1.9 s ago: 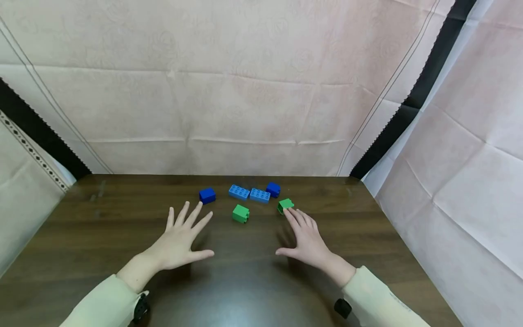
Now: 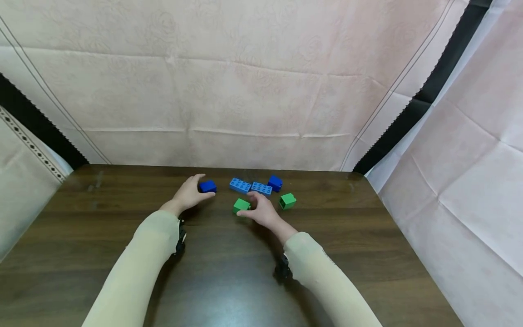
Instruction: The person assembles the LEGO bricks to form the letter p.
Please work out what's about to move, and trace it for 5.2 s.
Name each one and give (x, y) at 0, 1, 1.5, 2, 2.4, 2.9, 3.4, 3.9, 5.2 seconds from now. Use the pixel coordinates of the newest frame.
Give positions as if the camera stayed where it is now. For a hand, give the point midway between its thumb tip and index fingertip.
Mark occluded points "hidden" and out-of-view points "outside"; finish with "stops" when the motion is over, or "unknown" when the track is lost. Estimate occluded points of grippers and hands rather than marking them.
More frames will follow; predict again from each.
dark blue square brick: (208, 187) (209, 189) (210, 191) (217, 202) (231, 219) (240, 233) (241, 243) stops
green square brick: (242, 206) (242, 206) (251, 204) (261, 202) (264, 202) (268, 204) (270, 207) (273, 208) (254, 222)
left hand: (207, 183) (207, 190) (208, 191) (215, 202) (230, 220) (239, 234) (240, 244) stops
right hand: (240, 202) (239, 208) (248, 205) (258, 202) (261, 201) (265, 205) (266, 207) (268, 208) (249, 222)

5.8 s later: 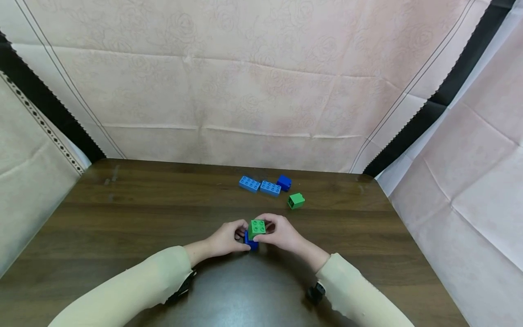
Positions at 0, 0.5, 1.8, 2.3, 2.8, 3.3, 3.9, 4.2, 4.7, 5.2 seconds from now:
right hand: (252, 230) (249, 233) (246, 234) (247, 236) (247, 236) (250, 232) (251, 227) (261, 200) (269, 182) (268, 183)

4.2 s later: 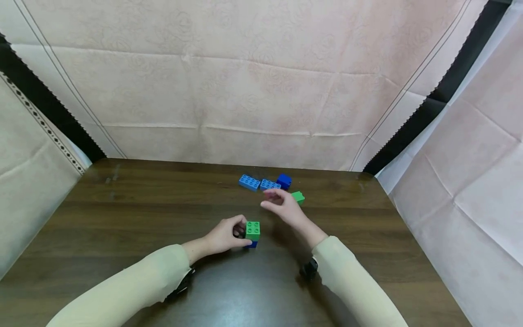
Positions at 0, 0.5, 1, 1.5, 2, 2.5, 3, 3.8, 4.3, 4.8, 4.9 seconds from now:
light blue flat rectangular brick: (270, 185) (270, 185) (270, 185) (267, 187) (267, 188) (272, 184) (268, 186) (265, 199) (264, 208) (262, 215) (262, 216)
right hand: (260, 198) (269, 181) (268, 181) (267, 191) (268, 190) (272, 185) (268, 188) (265, 200) (264, 209) (262, 216) (261, 216)

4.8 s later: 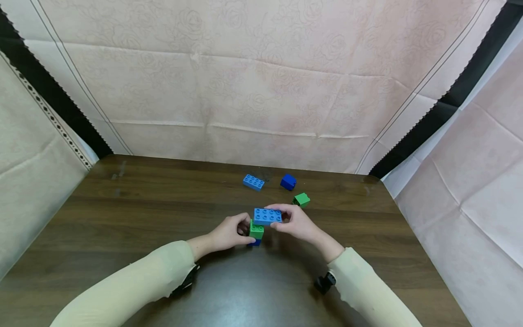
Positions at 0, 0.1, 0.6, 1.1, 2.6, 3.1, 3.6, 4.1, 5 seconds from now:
left hand: (253, 234) (252, 233) (253, 231) (252, 232) (252, 232) (252, 232) (252, 231) (251, 231) (253, 219)
right hand: (266, 217) (265, 217) (261, 219) (260, 219) (258, 222) (253, 220) (253, 221) (254, 220) (261, 223)

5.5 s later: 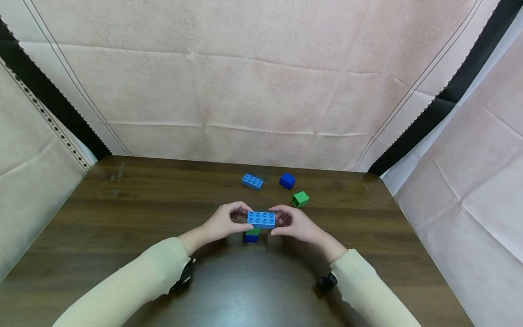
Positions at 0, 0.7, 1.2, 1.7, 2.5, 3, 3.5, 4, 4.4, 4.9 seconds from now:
green square brick: (301, 199) (301, 199) (300, 199) (298, 200) (305, 195) (307, 196) (303, 197) (298, 195) (293, 197) (286, 195)
right hand: (268, 220) (301, 192) (298, 196) (297, 199) (301, 194) (302, 195) (299, 196) (294, 196) (289, 197) (281, 195)

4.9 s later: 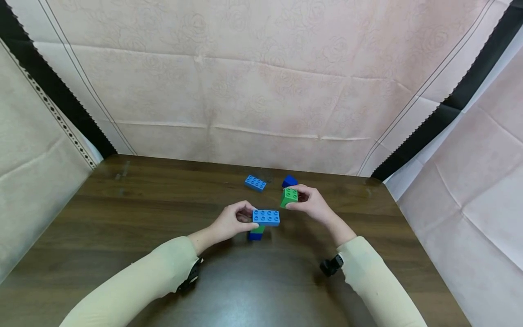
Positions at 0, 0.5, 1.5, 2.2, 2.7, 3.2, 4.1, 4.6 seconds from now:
green square brick: (289, 197) (274, 200) (262, 208) stops
right hand: (284, 198) (268, 201) (256, 208) (256, 211) (255, 212) (255, 209) (254, 210) (284, 186)

